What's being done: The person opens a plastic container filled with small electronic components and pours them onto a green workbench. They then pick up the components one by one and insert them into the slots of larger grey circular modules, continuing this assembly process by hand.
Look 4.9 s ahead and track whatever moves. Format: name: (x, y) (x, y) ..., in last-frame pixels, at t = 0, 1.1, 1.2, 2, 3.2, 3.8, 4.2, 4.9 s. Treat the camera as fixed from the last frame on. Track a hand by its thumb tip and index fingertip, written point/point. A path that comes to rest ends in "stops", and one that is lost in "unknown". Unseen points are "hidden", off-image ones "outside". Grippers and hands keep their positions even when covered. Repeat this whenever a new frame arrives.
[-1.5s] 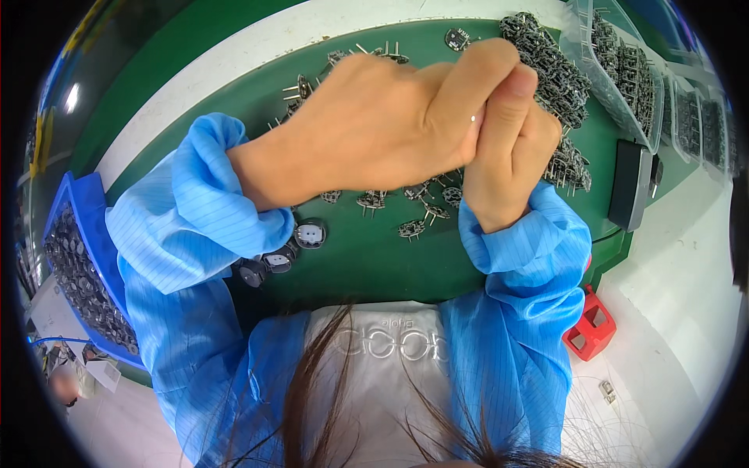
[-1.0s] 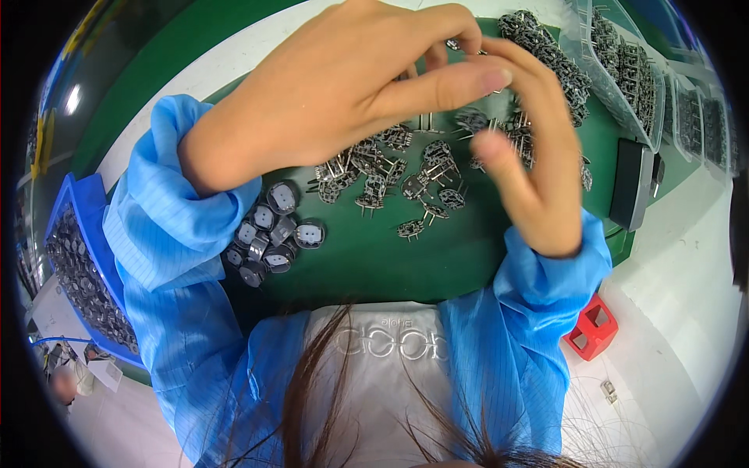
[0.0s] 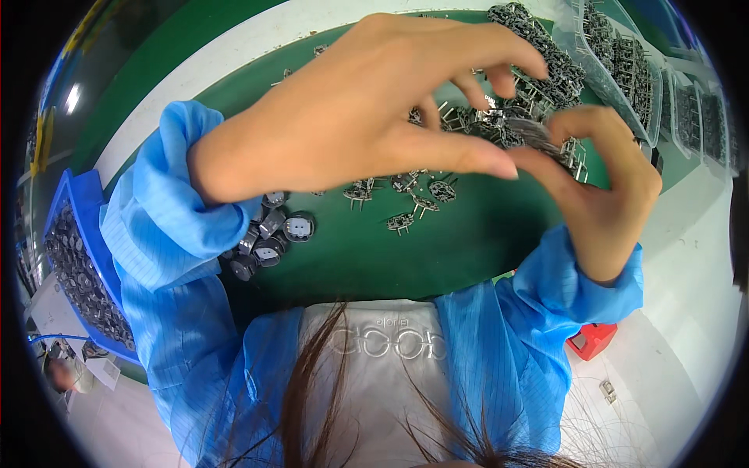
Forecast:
strip of small round circuit boards: (544, 140) (473, 97) (479, 102) (461, 113) (470, 120) hidden hidden hidden
strip of small round circuit boards: hidden hidden hidden hidden hidden (467, 48) (489, 73) (478, 55)
left hand: (500, 144)/(529, 93) (445, 94)/(447, 59) (445, 97)/(444, 61) (430, 124)/(459, 82) (431, 105)/(456, 87) (466, 42)/(466, 20) (502, 46)/(484, 35) (481, 106)/(455, 26)
right hand: (526, 147)/(559, 132) (425, 104)/(448, 90) (425, 105)/(448, 93) (413, 116)/(508, 8) (423, 124)/(422, 84) (463, 124)/(483, 38) (465, 77)/(500, 11) (489, 65)/(488, 55)

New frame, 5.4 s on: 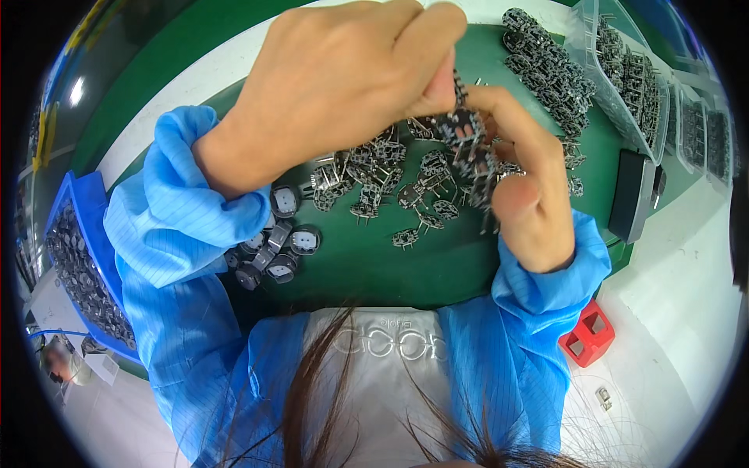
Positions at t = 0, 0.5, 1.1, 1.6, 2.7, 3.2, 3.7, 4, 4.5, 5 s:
strip of small round circuit boards: (467, 143) (499, 103) (471, 142) (468, 138) (487, 150) hidden hidden hidden hidden hidden
strip of small round circuit boards: hidden hidden hidden (527, 205) (527, 205) (527, 205) (527, 205) (514, 147) (508, 112) (508, 117)
left hand: (427, 56)/(431, 35) (433, 22)/(414, 60) (497, 68)/(451, 142) (477, 79)/(442, 94) (494, 129)/(446, 135) (457, 119)/(433, 94) (478, 213)/(497, 170) (488, 157)/(511, 131) (459, 93)/(488, 81) (454, 143)/(477, 122)
right hand: (446, 147)/(455, 115) (544, 86)/(473, 90) (575, 80)/(484, 141) (476, 104)/(459, 129) (560, 69)/(494, 92) (548, 150)/(549, 123) (543, 222)/(546, 213) (528, 160)/(565, 94) (494, 119)/(503, 90) (485, 116)/(494, 81)

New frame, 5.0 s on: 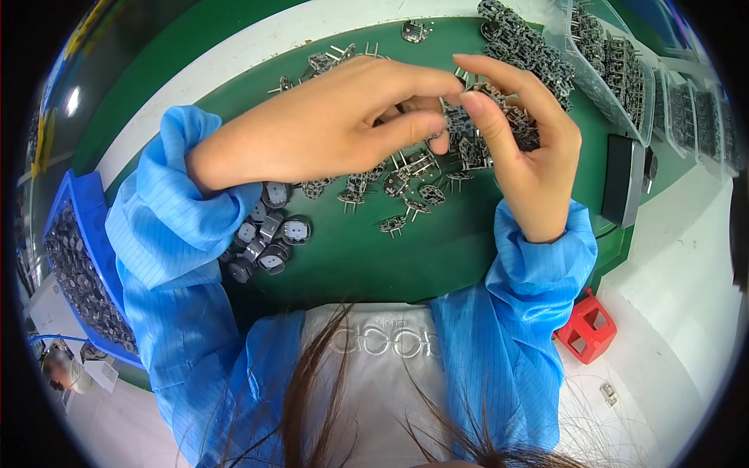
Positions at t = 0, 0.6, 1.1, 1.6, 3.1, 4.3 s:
strip of small round circuit boards: (494, 105) (466, 86) (464, 92) (463, 129) hidden hidden
stack of circuit board strips: (527, 49) (527, 49) (527, 49) (527, 49) (511, 41) (494, 51)
left hand: (436, 125)/(459, 105) (430, 83)/(432, 80) (453, 113)/(436, 80) (448, 135)/(431, 101) (426, 82)/(396, 68) (458, 86)/(433, 89)
right hand: (464, 97)/(472, 64) (479, 80)/(471, 50) (487, 85)/(469, 82) (504, 81)/(478, 72) (507, 27)/(521, 7) (531, 111)/(453, 127)

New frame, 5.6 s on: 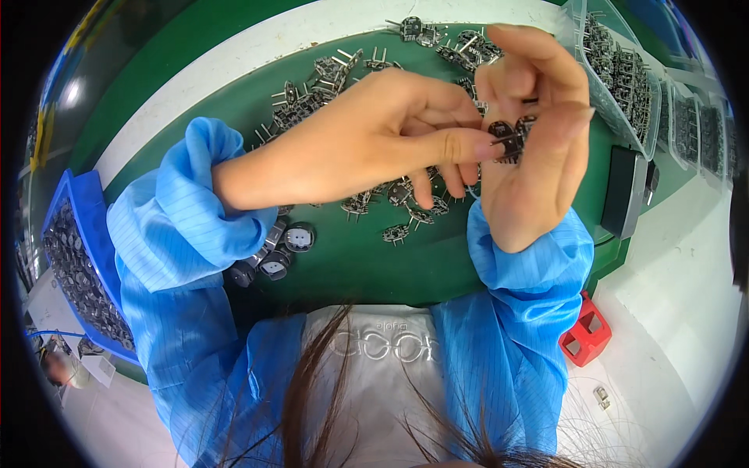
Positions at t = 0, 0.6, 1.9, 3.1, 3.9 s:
strip of small round circuit boards: (510, 139) (460, 116) hidden hidden hidden
strip of small round circuit boards: hidden hidden (542, 86) (512, 93) (488, 100)
left hand: (479, 150)/(488, 137) (416, 126)/(420, 107) (442, 104)/(497, 92) (495, 58)/(468, 91) (493, 88)/(469, 81)
right hand: (587, 117)/(491, 33) (489, 121)/(483, 132) (509, 95)/(561, 53) (556, 58)/(502, 106) (516, 49)/(474, 94)

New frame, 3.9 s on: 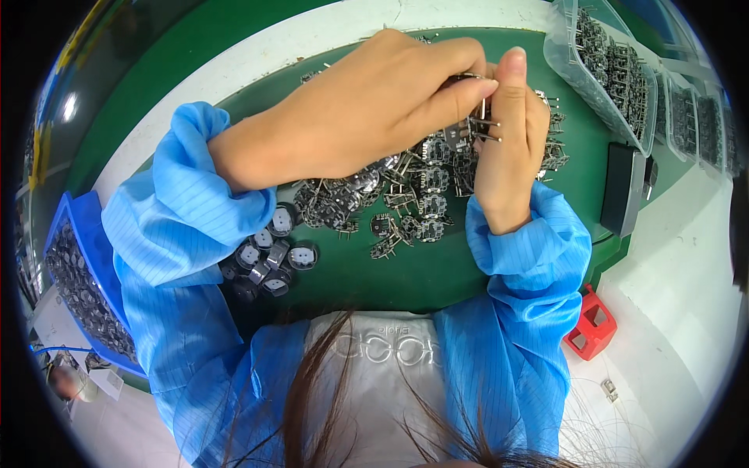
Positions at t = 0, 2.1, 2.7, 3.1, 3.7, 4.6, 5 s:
strip of small round circuit boards: hidden (487, 120) (482, 124) (479, 126) (497, 112) (532, 116) (520, 167)
left hand: (484, 96)/(459, 88) (467, 50)/(416, 101) (498, 111)/(459, 119) (457, 113)/(451, 123) (493, 91)/(463, 110) (456, 116)/(418, 122) (525, 144)/(481, 176)
right hand: (508, 52)/(466, 101) (530, 81)/(475, 94) (550, 59)/(530, 61) (550, 55)/(506, 65) (577, 61)/(500, 55) (491, 57)/(491, 100) (670, 143)/(581, 83)

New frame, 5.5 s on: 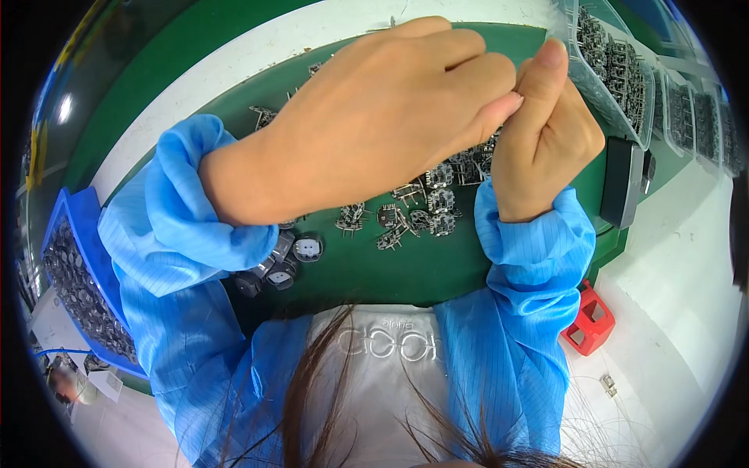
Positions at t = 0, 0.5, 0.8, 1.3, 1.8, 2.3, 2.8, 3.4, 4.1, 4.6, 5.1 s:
strip of small round circuit boards: (440, 190) (440, 190) (486, 147) (533, 133) (460, 93) (447, 78) (541, 106) (526, 119) hidden hidden hidden
strip of small round circuit boards: hidden hidden (522, 93) (522, 93) hidden hidden hidden hidden (518, 107) (522, 84) (494, 75)
left hand: (491, 110)/(473, 91) (429, 134)/(444, 108) (453, 117)/(460, 99) (511, 69)/(466, 105) (499, 71)/(461, 108) (502, 93)/(471, 110) (485, 84)/(477, 102) (490, 92)/(458, 103) (481, 87)/(453, 70) (481, 91)/(503, 44) (465, 64)/(465, 44)
right hand: (532, 47)/(512, 86) (486, 100)/(510, 94) (494, 156)/(523, 100) (551, 93)/(511, 95) (575, 71)/(516, 92) (481, 145)/(541, 20) (582, 54)/(501, 108) (581, 61)/(509, 67) (516, 115)/(533, 100) (529, 104)/(541, 64) (494, 91)/(503, 50)

